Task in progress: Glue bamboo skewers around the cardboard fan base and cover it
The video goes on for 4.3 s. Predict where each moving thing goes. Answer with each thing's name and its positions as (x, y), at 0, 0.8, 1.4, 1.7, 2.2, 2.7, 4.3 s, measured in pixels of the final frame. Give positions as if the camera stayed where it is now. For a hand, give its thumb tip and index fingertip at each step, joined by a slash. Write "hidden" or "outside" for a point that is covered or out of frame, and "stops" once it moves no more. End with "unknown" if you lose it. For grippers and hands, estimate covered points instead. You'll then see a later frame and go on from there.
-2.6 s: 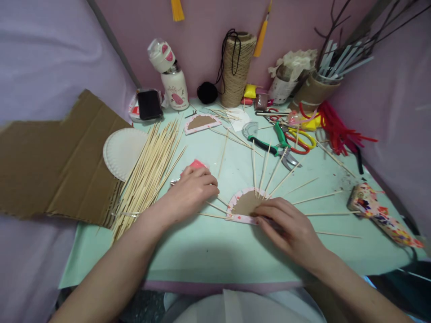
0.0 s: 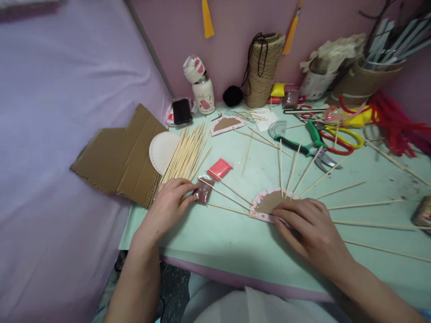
left hand: (197, 195)/(200, 189) (221, 174)/(224, 177) (233, 182)/(233, 190) (234, 182)/(233, 189) (256, 212)/(258, 206) (249, 217)/(256, 205) (248, 153)/(242, 150)
right hand: (279, 218)/(272, 216) (269, 199)/(264, 201) (277, 205)/(271, 207) (276, 205)/(269, 207) (276, 208)/(269, 208) (276, 209)/(269, 207) (312, 209)/(303, 208)

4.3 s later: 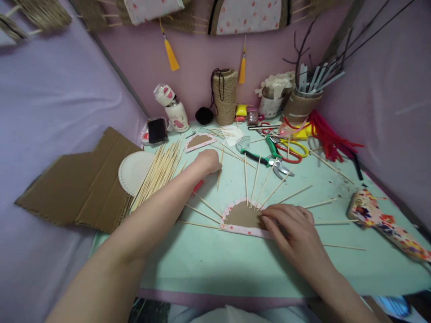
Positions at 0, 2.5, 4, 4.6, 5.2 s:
floral patterned hot glue gun: (383, 223) (416, 243) (225, 221) stops
thin bamboo skewer: (220, 167) (195, 169) (193, 182) stops
left hand: (219, 168)/(215, 165) (200, 168)/(192, 162) (186, 174)/(178, 155) stops
right hand: (268, 218)/(262, 217) (391, 253)/(379, 228) (241, 226)/(265, 250) (240, 226)/(265, 251) (240, 226)/(263, 248)

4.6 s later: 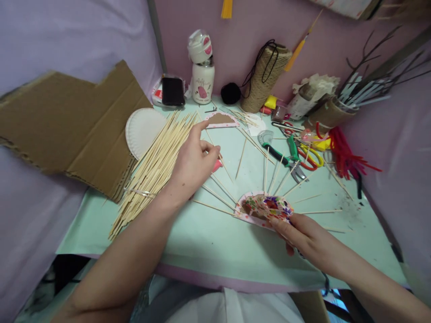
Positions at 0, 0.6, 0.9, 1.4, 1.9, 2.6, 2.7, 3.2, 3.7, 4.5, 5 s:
floral patterned hot glue gun: (271, 209) (272, 209) (273, 211) (288, 213) (305, 222) (304, 220) (304, 220) (301, 219) stops
thin bamboo skewer: (220, 161) (220, 161) (221, 162) (227, 166) (231, 172) (229, 175) (229, 175) (229, 174) (231, 177) (228, 178) (228, 178)
left hand: (216, 148)/(209, 124) (217, 149)/(210, 125) (216, 149)/(210, 125) (225, 159)/(224, 134) (236, 173)/(238, 179) (230, 174)/(233, 179) (231, 174)/(232, 179) (228, 179)/(228, 183) (232, 177)/(230, 183) (233, 178)/(227, 185) (231, 180)/(226, 188)
right hand: (269, 216)/(285, 243) (268, 216)/(283, 240) (270, 220)/(285, 243) (283, 223)/(292, 247) (300, 233)/(297, 261) (296, 232)/(299, 257) (295, 232)/(299, 256) (294, 230)/(297, 253) (294, 232)/(297, 255) stops

